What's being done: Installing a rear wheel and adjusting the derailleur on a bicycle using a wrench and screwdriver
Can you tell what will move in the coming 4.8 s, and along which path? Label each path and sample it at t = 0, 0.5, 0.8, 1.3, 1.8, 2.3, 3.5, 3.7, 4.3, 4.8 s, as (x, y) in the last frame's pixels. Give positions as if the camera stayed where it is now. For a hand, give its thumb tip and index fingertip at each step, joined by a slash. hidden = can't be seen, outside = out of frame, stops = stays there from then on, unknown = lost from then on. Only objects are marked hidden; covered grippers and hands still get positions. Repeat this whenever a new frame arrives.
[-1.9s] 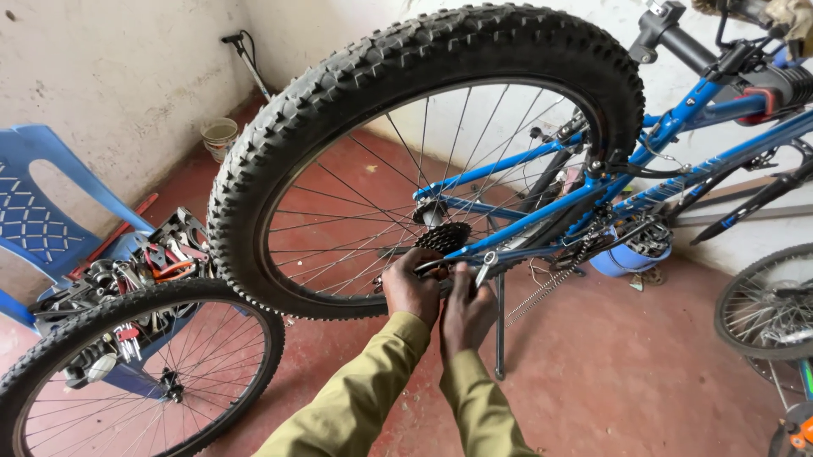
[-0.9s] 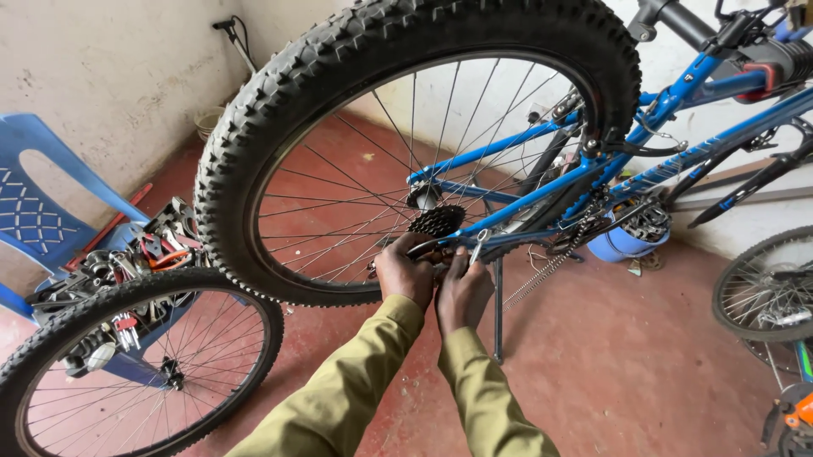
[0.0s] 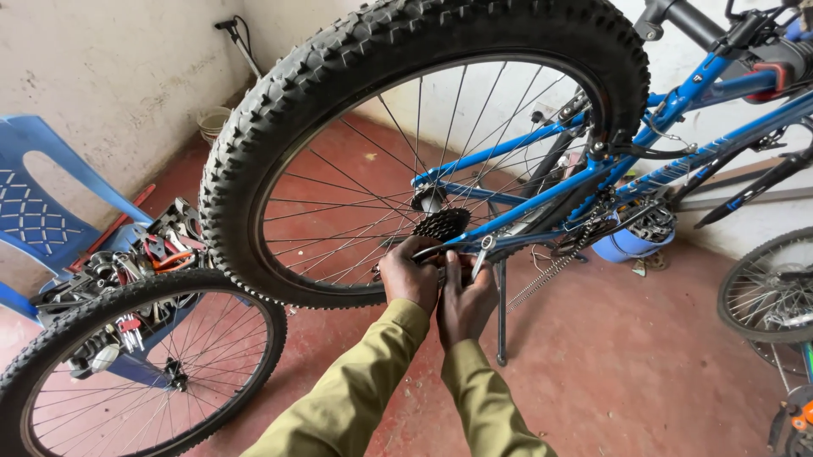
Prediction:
right hand: (451, 251)/(462, 263) (455, 250)/(465, 263) (443, 250)/(458, 258) (455, 244)/(465, 256) (457, 244)/(461, 261) (471, 252)/(461, 272) (459, 251)/(452, 270) (479, 273)/(465, 279) (472, 256)/(492, 257) (461, 268)/(478, 274)

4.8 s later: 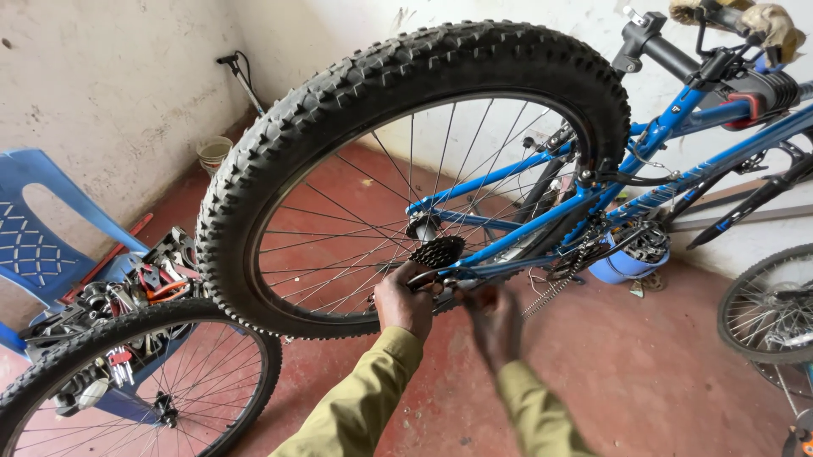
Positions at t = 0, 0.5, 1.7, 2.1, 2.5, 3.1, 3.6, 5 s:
silver combination wrench: (465, 291) (433, 319) (404, 298) (447, 282) (465, 284) (433, 295) (399, 307) (398, 307)
left hand: (438, 286)/(435, 275) (426, 289)/(431, 277) (424, 311)/(434, 278) (426, 293)/(428, 287) (437, 287)/(429, 286) (437, 287)/(429, 282) (401, 281)/(419, 279) (387, 279)/(414, 277)
right hand: (455, 293)/(472, 299) (430, 315)/(425, 310) (440, 276)/(419, 288) (456, 279)/(442, 283) (491, 267)/(469, 290) (428, 316)/(401, 341) (410, 276)/(396, 293) (376, 302)/(360, 323)

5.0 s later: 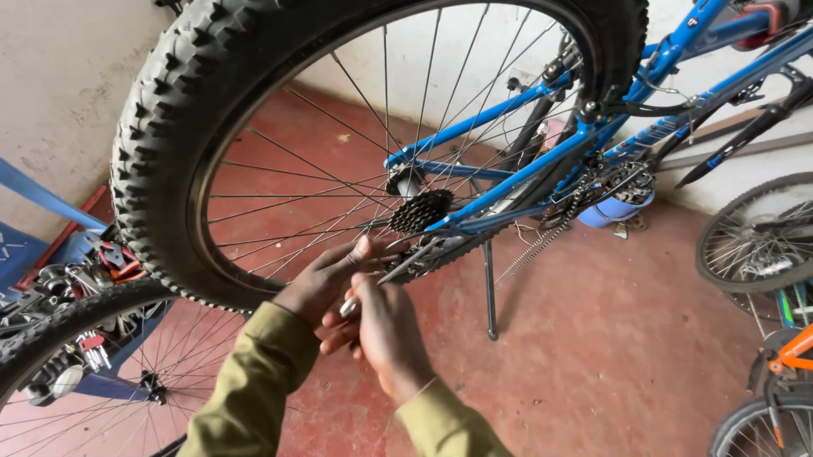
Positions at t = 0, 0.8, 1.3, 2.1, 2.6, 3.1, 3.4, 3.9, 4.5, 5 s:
silver combination wrench: (387, 277) (506, 223) (473, 251) (434, 276) (481, 258) (491, 243) (493, 237) (486, 233) (481, 241) (467, 245)
left hand: (372, 246)/(403, 241) (452, 247)/(424, 238) (448, 246)/(423, 241) (412, 262)/(377, 240) (406, 279)/(338, 245) (439, 268)/(428, 256) (441, 261)/(419, 247) (440, 254)/(422, 253) (438, 252)/(426, 253) (437, 243)/(426, 248)
right hand: (361, 273)/(345, 298) (548, 211)/(534, 220) (485, 263)/(486, 256) (431, 291)/(423, 301) (491, 268)/(498, 258) (497, 247)/(507, 233) (500, 234)/(512, 224) (495, 228)/(518, 224) (487, 242)/(501, 245) (475, 248)/(479, 257)

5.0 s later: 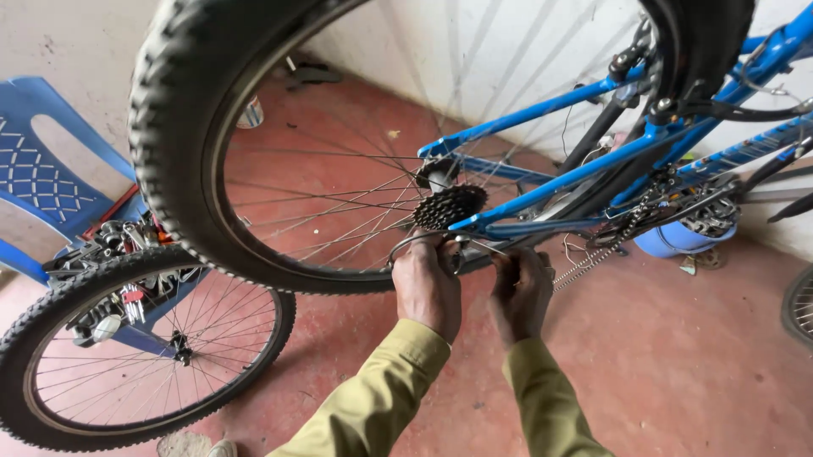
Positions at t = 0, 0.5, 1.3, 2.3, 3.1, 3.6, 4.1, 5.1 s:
silver combination wrench: (489, 250) (487, 253) (498, 249) (487, 232) (486, 236) (485, 239) (483, 240) (356, 331)
left hand: (454, 242)/(441, 246) (452, 249)/(441, 243) (451, 276)/(420, 245) (441, 260)/(437, 242) (456, 267)/(436, 252) (454, 266)/(435, 252) (446, 264)/(425, 249) (320, 337)/(334, 330)
right hand: (497, 255)/(501, 265) (493, 259)/(493, 261) (504, 255)/(526, 250) (488, 225)/(523, 224) (485, 237)/(534, 228) (481, 241)/(529, 241) (475, 242)/(531, 248) (360, 362)/(347, 348)

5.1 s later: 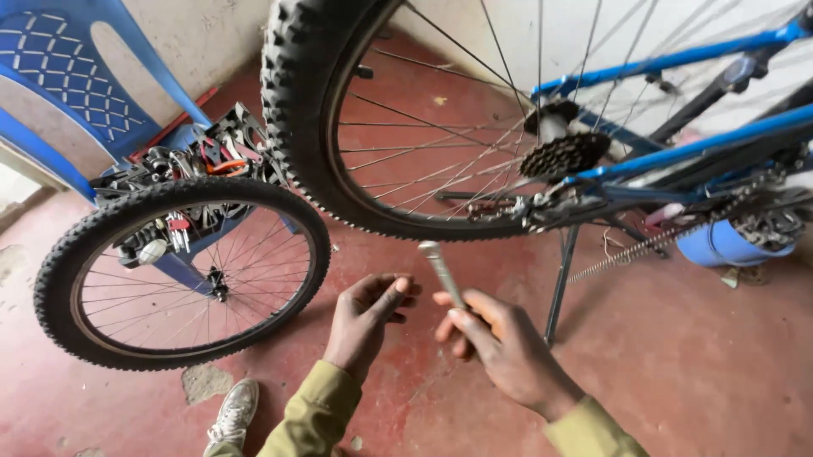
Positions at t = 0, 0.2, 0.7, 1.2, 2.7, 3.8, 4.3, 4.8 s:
silver combination wrench: (446, 279) (390, 298) (366, 432) outside (98, 147) (188, 175) (222, 175) (165, 138)
teal T-handle screwdriver: hidden hidden hidden hidden hidden (173, 176) (197, 192) (138, 142)
spare bicycle wheel with black hub: (188, 274) (188, 274) (188, 274) (188, 274) (158, 268) (131, 232) stops
left hand: (401, 281)/(411, 278) (381, 282)/(393, 280) (376, 420)/(381, 424) outside (103, 225)/(105, 245) (143, 190)/(139, 188) unknown
right hand: (451, 311)/(432, 297) (396, 323)/(385, 306) outside/(353, 432) outside (87, 147)/(99, 155) (173, 182)/(178, 180) (194, 191)/(200, 202) (143, 140)/(156, 142)

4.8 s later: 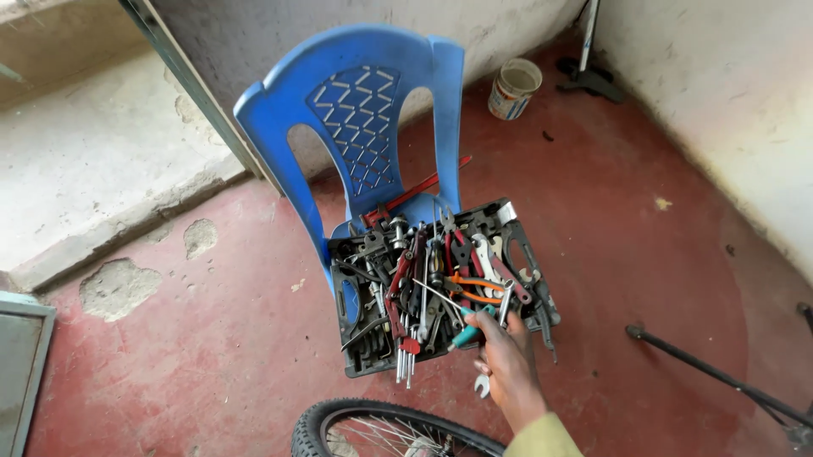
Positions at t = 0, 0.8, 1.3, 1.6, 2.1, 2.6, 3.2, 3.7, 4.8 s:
silver combination wrench: (499, 324) (608, 346) outside outside hidden outside outside outside outside
teal T-handle screwdriver: (460, 310) (522, 349) outside outside hidden outside outside outside outside
left hand: (492, 447)/(491, 446) (505, 328)/(518, 306) outside unknown
right hand: (472, 316)/(481, 317) (592, 359)/(576, 345) outside outside unknown

